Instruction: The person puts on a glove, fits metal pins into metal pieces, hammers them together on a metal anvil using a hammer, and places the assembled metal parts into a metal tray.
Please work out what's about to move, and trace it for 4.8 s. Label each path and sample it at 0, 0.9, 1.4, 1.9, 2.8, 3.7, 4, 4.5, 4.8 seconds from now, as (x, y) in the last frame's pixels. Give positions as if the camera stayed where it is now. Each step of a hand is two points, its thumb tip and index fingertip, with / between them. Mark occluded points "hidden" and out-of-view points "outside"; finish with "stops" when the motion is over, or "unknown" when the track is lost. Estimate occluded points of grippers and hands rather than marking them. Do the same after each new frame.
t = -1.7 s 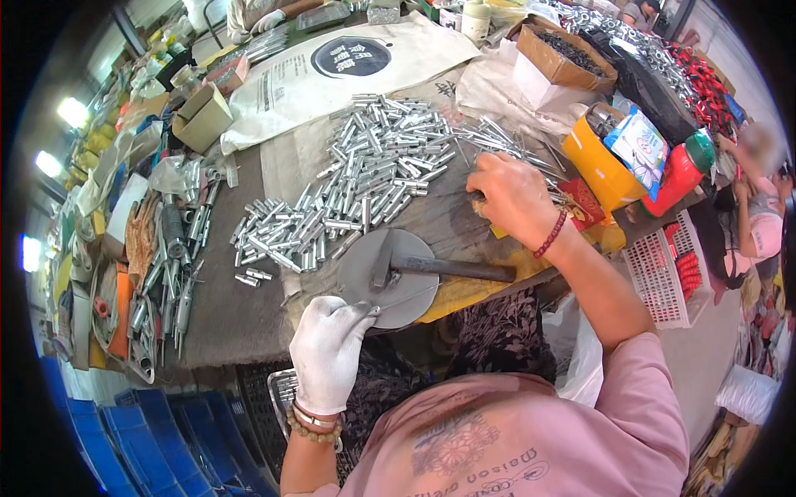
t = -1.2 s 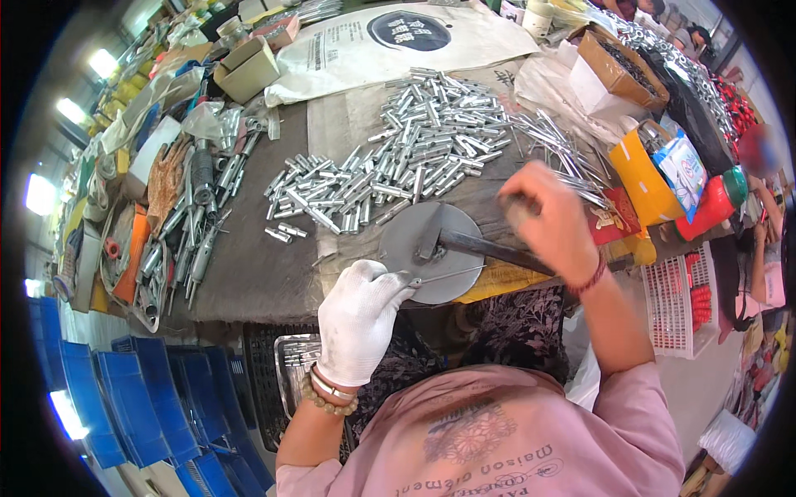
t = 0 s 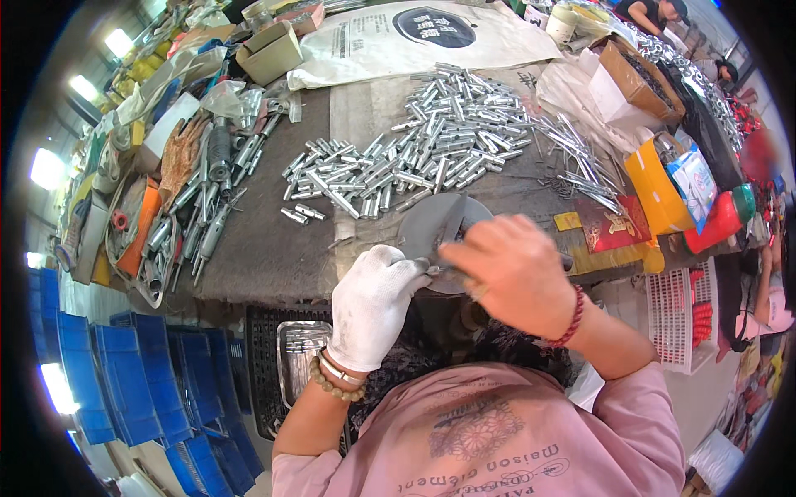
dark-handled hammer: (455, 224) (469, 244) (485, 231) stops
silver cylindrical metal piece: (427, 270) (423, 270) (424, 277) (396, 287) hidden hidden hidden hidden hidden
thin metal rod: hidden (460, 264) (451, 305) (427, 327) hidden hidden hidden hidden hidden
silver cylindrical metal piece: (295, 216) (295, 216) (295, 216) (295, 216) (295, 216) (288, 222) (285, 224) (417, 261) (430, 260)
left hand: (419, 283)/(420, 269) (415, 284)/(418, 271) (414, 295)/(405, 257) (403, 311)/(371, 272) (305, 336)/(293, 337) (304, 231)/(289, 209) (293, 237)/(285, 230) (395, 272)/(389, 263) (419, 273)/(418, 260)
right hand: (474, 274)/(460, 260) (505, 267)/(475, 239) (474, 330)/(466, 310) (455, 344)/(441, 321) (519, 267)/(505, 246) (509, 285)/(494, 265) (563, 245)/(561, 225) (569, 189)/(570, 184) (542, 222)/(545, 208)

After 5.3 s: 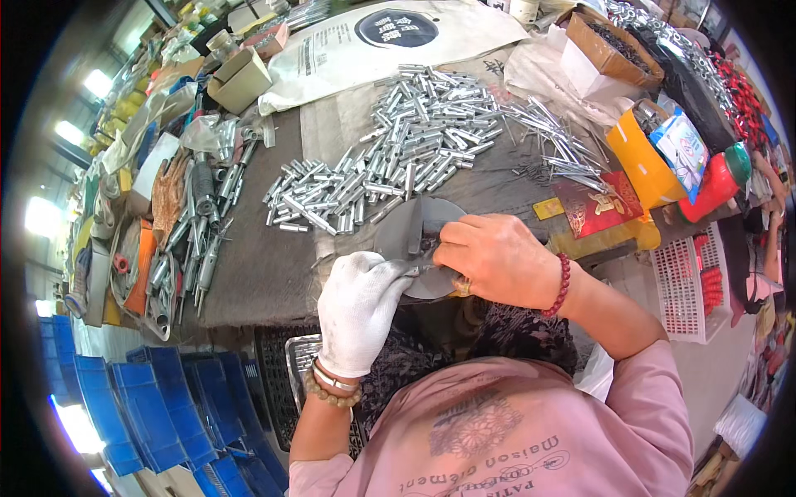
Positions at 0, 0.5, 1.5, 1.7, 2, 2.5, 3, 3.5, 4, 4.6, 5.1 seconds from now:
dark-handled hammer: (425, 232) (425, 232) (425, 232) (425, 232) (425, 232) (425, 232) (425, 232) (458, 226) (453, 269) (476, 212) (476, 212)
thin metal rod: (428, 267) (424, 269) (448, 266) (453, 264) (431, 272) (437, 269) (444, 266) (450, 262) (445, 276) (438, 292) (435, 317)
left hand: (400, 283)/(401, 271) (401, 284)/(400, 272) (400, 287)/(400, 276) (401, 287)/(401, 276) (407, 285)/(404, 275) (403, 286)/(400, 277) (403, 287)/(401, 274) (407, 286)/(403, 275) (406, 286)/(404, 272) (406, 292)/(404, 274) (403, 308)/(374, 273)
right hand: (459, 273)/(452, 264) (452, 276)/(451, 269) (532, 178)/(521, 174) (525, 177)/(513, 173) (448, 264)/(432, 259) (436, 267)/(426, 263) (427, 278)/(427, 276) (480, 243)/(459, 224) (499, 282)/(453, 261) (475, 308)/(473, 293) (451, 344)/(450, 333)

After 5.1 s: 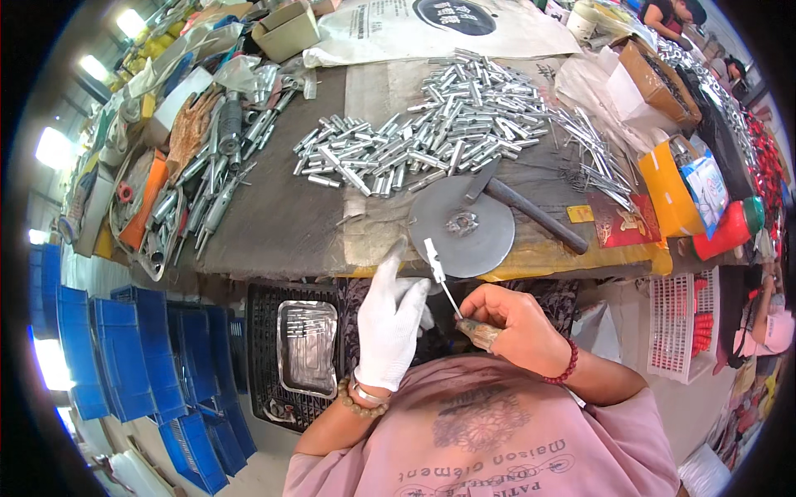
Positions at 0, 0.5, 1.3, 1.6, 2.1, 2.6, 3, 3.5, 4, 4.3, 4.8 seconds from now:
silver cylindrical metal piece: (434, 258) (327, 293) hidden hidden hidden hidden hidden hidden hidden hidden hidden
thin metal rod: (451, 299) (366, 320) hidden hidden hidden hidden hidden hidden hidden hidden hidden
silver cylindrical metal piece: (323, 181) (323, 181) (323, 181) (323, 181) (323, 194) (324, 207) (431, 247) (434, 247) (437, 251) stops
thin metal rod: hidden hidden hidden hidden hidden hidden (526, 213) (460, 248) (462, 250) (464, 252) (477, 249)
left hand: (421, 285)/(395, 244) (339, 309)/(308, 284) (304, 336)/(294, 335) (244, 312)/(245, 309) (310, 198)/(308, 187) (318, 209)/(318, 194) (417, 254)/(420, 238) (420, 257)/(425, 242) (419, 260)/(425, 244) (423, 263)/(428, 248) (423, 266)/(429, 250)
right hand: (463, 330)/(464, 318) (510, 276)/(499, 253) (520, 259)/(509, 244) (505, 276)/(493, 260) (540, 261)/(534, 239) (599, 199)/(601, 189) (517, 238)/(526, 211) (493, 265)/(491, 258) (493, 259)/(493, 258) (495, 255)/(482, 251) (571, 181)/(570, 171)

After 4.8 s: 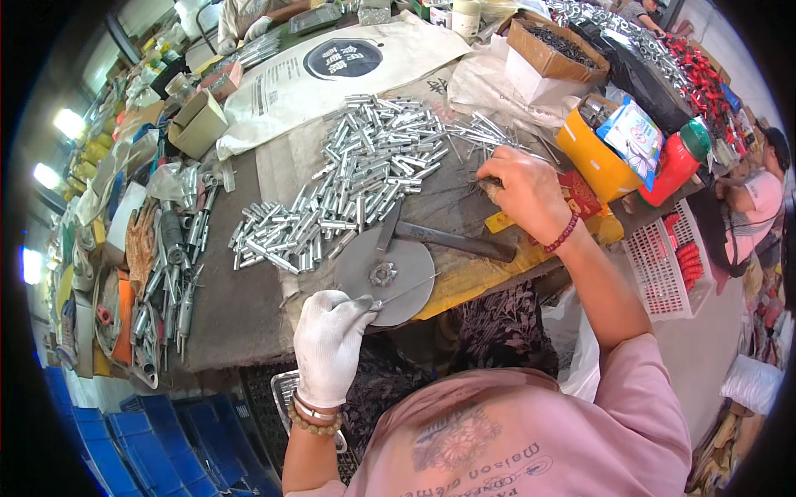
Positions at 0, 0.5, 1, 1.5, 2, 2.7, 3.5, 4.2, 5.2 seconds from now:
dark-handled hammer: (438, 237) (438, 237) (438, 237) (438, 237) (438, 237) (438, 237) (438, 237) (438, 237) (417, 287)
thin metal rod: (410, 288) (410, 289) (411, 288) (412, 287) (410, 288) (396, 297) hidden hidden hidden
right hand: (487, 188)/(482, 180) (478, 191)/(477, 182) (484, 180)/(480, 171) (472, 189)/(474, 178) (483, 189)/(481, 181) (406, 281)/(373, 270) (398, 297)/(350, 275) (397, 309)/(357, 291) (451, 311)/(404, 293)

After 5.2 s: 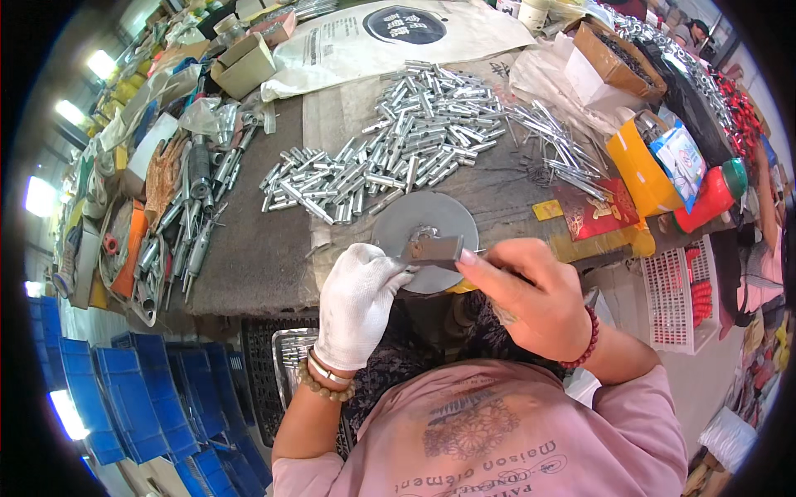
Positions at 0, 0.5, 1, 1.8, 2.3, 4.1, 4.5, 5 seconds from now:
dark-handled hammer: (463, 256) (474, 220) (483, 210) stops
thin metal rod: hidden (450, 257) (433, 265) hidden hidden hidden hidden hidden
right hand: (491, 288)/(451, 259) (495, 245)/(467, 203) (468, 263)/(454, 260) (433, 250)/(416, 246) (430, 258)/(402, 249) (440, 261)/(413, 233) (436, 265)/(412, 235) (427, 270)/(401, 253)

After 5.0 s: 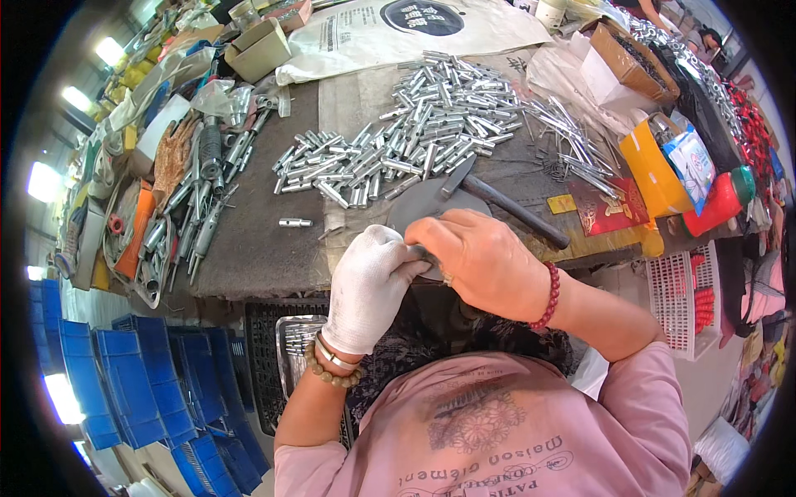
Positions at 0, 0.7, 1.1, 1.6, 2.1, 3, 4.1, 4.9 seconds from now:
dark-handled hammer: (499, 200) (499, 200) (499, 200) (499, 200) (491, 199) (474, 221) (487, 198) (487, 198)
thin metal rod: hidden (447, 243) (454, 244) (462, 246) (470, 247) hidden (445, 305) hidden
left hand: (419, 266)/(413, 258) (414, 260)/(417, 245) (418, 263)/(415, 252) (417, 265)/(414, 252) (419, 265)/(413, 256) (418, 265)/(410, 257) (409, 285)/(392, 248) (311, 360)/(302, 359)
right hand: (442, 258)/(418, 239) (473, 242)/(460, 193) (451, 246)/(431, 199) (441, 260)/(415, 235) (513, 219)/(493, 178) (511, 245)/(476, 213) (456, 333)/(445, 309) (510, 240)/(495, 216)

